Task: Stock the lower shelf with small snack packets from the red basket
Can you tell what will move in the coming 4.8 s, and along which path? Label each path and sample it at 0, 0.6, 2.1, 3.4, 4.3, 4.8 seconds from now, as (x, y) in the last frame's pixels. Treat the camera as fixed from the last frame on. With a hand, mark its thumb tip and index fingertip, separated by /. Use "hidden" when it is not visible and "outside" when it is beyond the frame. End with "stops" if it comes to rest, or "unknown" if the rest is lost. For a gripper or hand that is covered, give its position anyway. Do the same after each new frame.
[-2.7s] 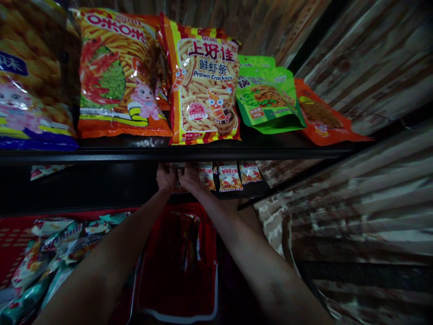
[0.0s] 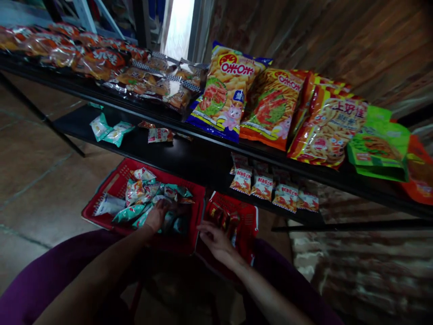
small white and orange snack packet: (169, 217) (197, 226) (200, 224) (203, 209) (203, 212) (202, 215)
left hand: (166, 213)/(174, 208) (190, 241)/(202, 225) (193, 208)/(192, 209) (184, 196)/(180, 195) (195, 187)/(189, 187) (193, 192)/(190, 191)
right hand: (199, 234)/(196, 231) (202, 217)/(198, 220) (205, 228)/(206, 207) (211, 228)/(209, 223) (207, 240)/(204, 235) (205, 241)/(202, 235)

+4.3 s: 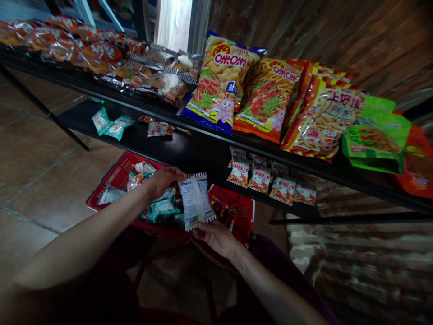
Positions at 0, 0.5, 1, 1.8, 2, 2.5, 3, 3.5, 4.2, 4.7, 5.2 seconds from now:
small white and orange snack packet: (196, 200) (195, 203) (188, 208) (185, 207) (189, 211) (202, 204) (199, 207) (206, 207) (200, 195) (204, 193) (202, 189)
left hand: (188, 177)/(183, 177) (186, 181)/(184, 181) (191, 185)/(190, 187) (189, 186)/(188, 185) (195, 193)/(195, 193) (203, 205)/(202, 199) (198, 199)/(196, 201) (198, 198)/(200, 202) (195, 203)/(194, 201) (196, 200)/(197, 202) (198, 206)/(197, 199)
right hand: (199, 225)/(197, 221) (197, 227)/(195, 222) (194, 231)/(191, 223) (209, 209)/(205, 200) (200, 216)/(194, 201) (207, 203)/(205, 198) (205, 207)/(202, 201) (211, 205)/(208, 201) (210, 210)/(212, 200) (211, 210)/(214, 196) (210, 208)/(218, 194)

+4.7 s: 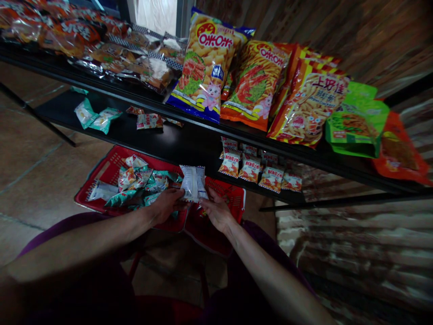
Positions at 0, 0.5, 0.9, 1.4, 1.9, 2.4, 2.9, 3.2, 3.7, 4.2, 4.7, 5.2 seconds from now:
small white and orange snack packet: (194, 183) (193, 180) (196, 184) (197, 188) (189, 194) (190, 193) (187, 196) (192, 191) (190, 188) (195, 184) (197, 191) (200, 196)
left hand: (186, 191)/(187, 193) (188, 196)/(187, 190) (189, 202)/(193, 193) (181, 184)/(183, 182) (178, 174)/(179, 177) (179, 172)/(180, 175) (182, 173)/(180, 179) (186, 177)/(187, 183) (184, 180)/(186, 181) (190, 189)/(193, 190) (193, 204)/(189, 203) (196, 208)/(194, 212)
right hand: (200, 199)/(204, 186) (201, 198)/(209, 184) (204, 194)/(202, 186) (202, 200)/(201, 193) (197, 205)/(195, 194) (198, 206)/(196, 195) (197, 208)/(194, 197) (200, 203)/(199, 195) (196, 205)/(198, 196) (197, 202)/(201, 191) (215, 187)/(211, 186) (215, 186)/(214, 188)

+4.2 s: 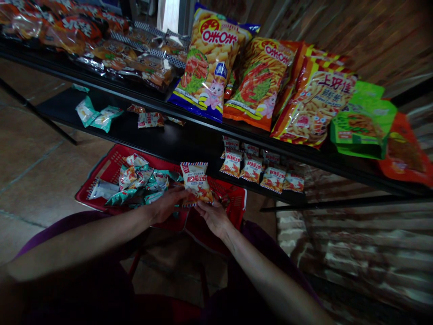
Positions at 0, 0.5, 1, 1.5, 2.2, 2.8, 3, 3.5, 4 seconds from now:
small white and orange snack packet: (196, 183) (198, 191) (201, 196) (201, 196) (204, 194) (202, 193) (200, 190) (196, 186) (196, 188)
left hand: (192, 188)/(194, 189) (194, 204)/(191, 203) (197, 208)/(195, 212) (200, 212)/(198, 212) (195, 199)/(193, 203) (194, 200)/(193, 200) (194, 199)/(193, 200) (189, 196)/(191, 194) (190, 199)/(189, 196)
right hand: (198, 202)/(202, 191) (217, 187)/(213, 186) (217, 186)/(216, 188) (217, 183)/(217, 185) (218, 183)/(218, 186) (215, 184)/(211, 184) (208, 194)/(205, 188) (198, 196)/(201, 183) (199, 197)/(202, 185)

